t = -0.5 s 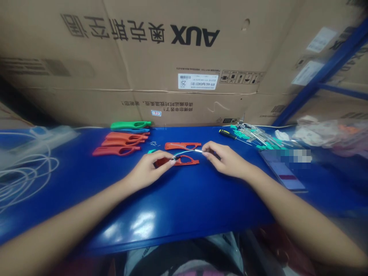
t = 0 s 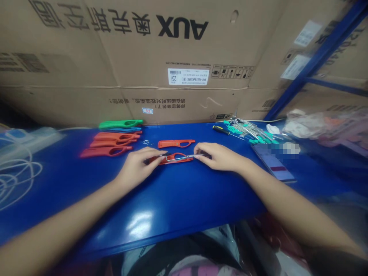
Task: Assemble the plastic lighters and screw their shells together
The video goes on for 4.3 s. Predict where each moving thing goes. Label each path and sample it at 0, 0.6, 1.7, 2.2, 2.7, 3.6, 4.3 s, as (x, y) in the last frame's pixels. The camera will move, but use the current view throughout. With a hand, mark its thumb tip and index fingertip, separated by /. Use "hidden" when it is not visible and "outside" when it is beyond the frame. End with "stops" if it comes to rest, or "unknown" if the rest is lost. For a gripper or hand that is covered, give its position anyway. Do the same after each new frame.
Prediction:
red lighter shell half: (170, 159) (170, 160) (171, 162) (173, 164) (174, 168) stops
wired metal nozzle tube with teal tip: (198, 156) (197, 158) (196, 160) (197, 161) (196, 166) (194, 168) hidden
left hand: (164, 158)/(167, 153) (166, 160)/(170, 156) (166, 162)/(170, 158) (170, 168)/(172, 159) (172, 171)/(175, 162) (173, 167)/(177, 165) (173, 168)/(177, 167)
right hand: (197, 157)/(197, 157) (198, 158)/(198, 159) (196, 160)/(194, 161) (200, 162)/(199, 163) (196, 166)/(201, 167) (188, 173)/(186, 170) (187, 171)/(183, 171)

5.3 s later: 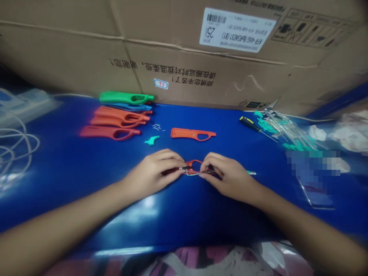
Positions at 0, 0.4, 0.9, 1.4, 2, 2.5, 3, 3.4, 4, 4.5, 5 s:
red lighter shell half: (186, 168) (182, 170) (186, 175) (185, 175) (186, 176) (186, 176) (185, 176) (185, 176) (188, 178) (191, 177) (190, 172)
wired metal nozzle tube with teal tip: (231, 172) hidden hidden hidden (231, 178) (229, 175) (228, 175) (227, 174) (230, 174) (236, 183) hidden
left hand: (182, 171)/(190, 169) (183, 169)/(188, 168) (185, 176)/(190, 172) (188, 181)/(188, 177) (186, 182)/(192, 175) (186, 182)/(191, 175) (185, 181)/(190, 175) (185, 182)/(192, 173) (186, 185)/(195, 174) (181, 182)/(195, 169) (184, 181)/(192, 170)
right hand: (202, 174)/(202, 174) (205, 171)/(206, 170) (207, 177)/(207, 175) (207, 178)/(207, 178) (207, 182)/(208, 184) (204, 180)/(201, 180) (204, 180)/(196, 179) (204, 180)/(197, 180) (203, 176)/(198, 172) (200, 175)/(198, 175) (207, 170)/(200, 165)

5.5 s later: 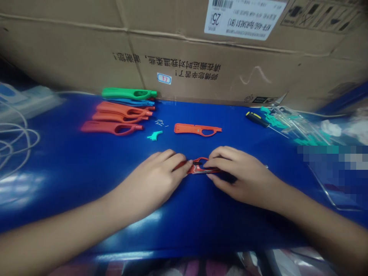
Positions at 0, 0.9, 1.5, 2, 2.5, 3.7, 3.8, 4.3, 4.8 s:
red lighter shell half: (193, 167) (191, 161) stops
left hand: (183, 177)/(192, 166) (182, 173)/(198, 166) (181, 172)/(195, 165) (181, 172)/(194, 167) (180, 172)/(193, 167) (183, 172)/(198, 164) stops

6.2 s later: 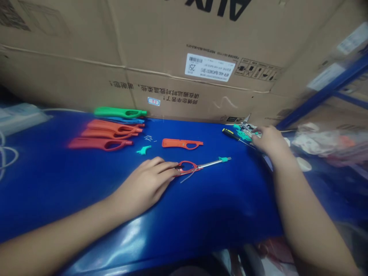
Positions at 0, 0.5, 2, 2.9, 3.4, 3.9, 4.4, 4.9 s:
red lighter shell half: (177, 169) (176, 172) (175, 178) (177, 179) (174, 180) (173, 180) (174, 176) (174, 173)
wired metal nozzle tube with teal tip: (214, 163) (214, 163) (214, 163) (214, 175) (210, 173) hidden hidden hidden
teal plastic trigger: hidden hidden (184, 175) (185, 177) (180, 182) (180, 180) (181, 175) (181, 171)
left hand: (173, 178)/(182, 174) (172, 177)/(182, 175) (173, 182)/(182, 176) (174, 182)/(184, 173) (180, 184)/(179, 180) (178, 182)/(174, 182) (177, 178)/(176, 169) (170, 180)/(179, 169)
right hand: (252, 135)/(251, 132) (250, 133)/(250, 134) (192, 179)/(194, 182) (193, 183)/(197, 186) (186, 186)/(189, 186) (189, 189)/(184, 177) (188, 183)/(185, 170) (192, 178)/(189, 176)

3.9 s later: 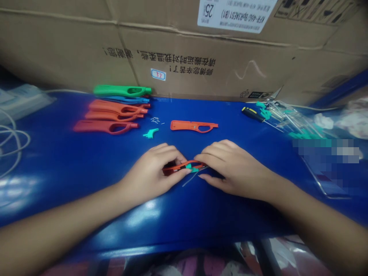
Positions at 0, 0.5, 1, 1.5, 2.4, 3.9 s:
red lighter shell half: (183, 166) (185, 162) (184, 159) (184, 159) (187, 159) (179, 161)
teal plastic trigger: (192, 168) (192, 161) (193, 158) stops
left hand: (189, 169)/(184, 169) (188, 165)/(187, 154) (181, 167)/(191, 154) (182, 164)/(190, 151) (182, 164)/(190, 163) (183, 151)/(186, 146)
right hand: (202, 177)/(196, 164) (201, 170)/(197, 156) (205, 165)/(202, 163) (206, 163)/(207, 165) (266, 113)/(262, 113) (187, 173)/(186, 164)

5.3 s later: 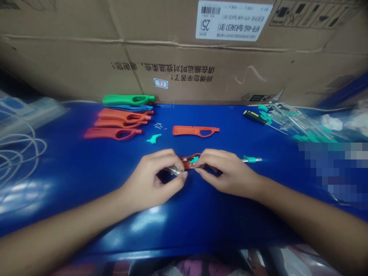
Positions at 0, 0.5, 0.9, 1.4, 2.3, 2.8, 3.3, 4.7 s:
clear lighter fuel tank: (175, 171) (180, 160) (179, 162) (183, 164) stops
left hand: (186, 173)/(183, 179) (185, 172)/(191, 154) (182, 165)/(189, 158) (185, 168)/(192, 162) (185, 166)/(192, 162) (185, 167)/(193, 162) (186, 168)/(193, 164) (187, 169)/(191, 166)
right hand: (199, 169)/(197, 171) (199, 167)/(195, 167) (200, 166)/(195, 166) (200, 167)/(194, 168) (200, 166)/(195, 167) (201, 167)/(196, 168) (201, 166)/(196, 169) (201, 161)/(201, 167)

